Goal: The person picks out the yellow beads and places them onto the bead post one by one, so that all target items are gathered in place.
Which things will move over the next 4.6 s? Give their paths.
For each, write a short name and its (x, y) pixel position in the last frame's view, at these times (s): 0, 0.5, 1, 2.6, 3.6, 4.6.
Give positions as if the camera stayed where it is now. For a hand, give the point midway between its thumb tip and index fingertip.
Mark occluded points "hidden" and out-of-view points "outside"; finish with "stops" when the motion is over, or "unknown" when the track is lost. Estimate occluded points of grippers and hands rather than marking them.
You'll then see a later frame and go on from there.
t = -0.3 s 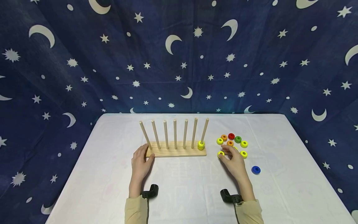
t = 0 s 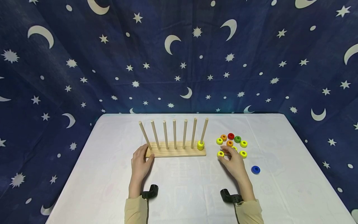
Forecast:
yellow bead: (220, 154) (220, 154) (221, 154) (221, 152) (220, 149) (217, 143)
right hand: (222, 153) (221, 154) (221, 154) (222, 153) (221, 149) (218, 144)

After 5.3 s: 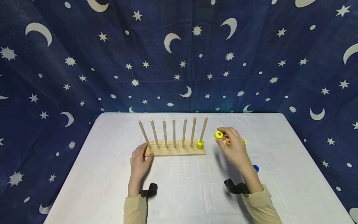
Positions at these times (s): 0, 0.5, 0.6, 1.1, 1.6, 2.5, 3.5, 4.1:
yellow bead: (219, 134) (218, 130) (218, 129) (220, 124) (218, 120) (210, 115) (208, 116) (207, 118)
right hand: (219, 135) (218, 131) (218, 130) (220, 125) (219, 121) (209, 116) (207, 116) (207, 118)

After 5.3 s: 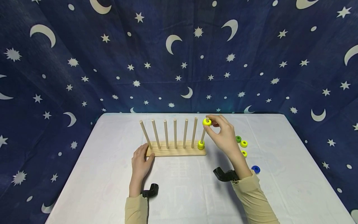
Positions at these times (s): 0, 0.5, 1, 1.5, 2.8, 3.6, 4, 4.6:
yellow bead: (207, 122) (204, 127) (202, 141) stops
right hand: (207, 122) (208, 123) (212, 124) (215, 128) (227, 139) (233, 143) (235, 145) (239, 147)

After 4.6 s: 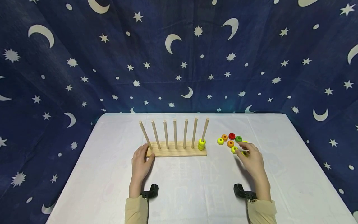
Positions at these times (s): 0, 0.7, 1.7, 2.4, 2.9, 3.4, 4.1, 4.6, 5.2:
yellow bead: (245, 153) (245, 153) (244, 154) (244, 154) (245, 152) (244, 150) (241, 147) (239, 145) (232, 138)
right hand: (239, 147) (243, 151) (245, 153) (246, 153) (247, 151) (245, 149) (242, 146) (239, 145) (233, 137)

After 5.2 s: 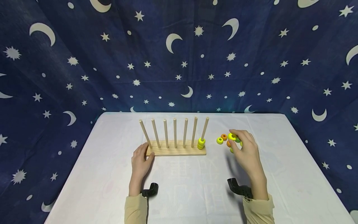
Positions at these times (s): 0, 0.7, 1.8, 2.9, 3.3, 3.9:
yellow bead: (232, 137) (227, 129) (214, 120) (210, 116) (208, 117) (207, 119)
right hand: (232, 137) (226, 129) (214, 120) (209, 116) (207, 116) (206, 119)

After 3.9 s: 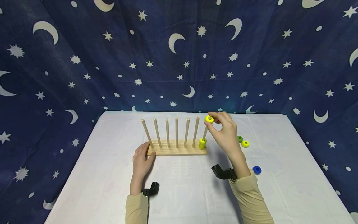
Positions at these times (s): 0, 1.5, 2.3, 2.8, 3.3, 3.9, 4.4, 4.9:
yellow bead: (209, 119) (204, 141) stops
right hand: (208, 119) (210, 127) (215, 131) (217, 137) (220, 141) (224, 143) (229, 145) (233, 147)

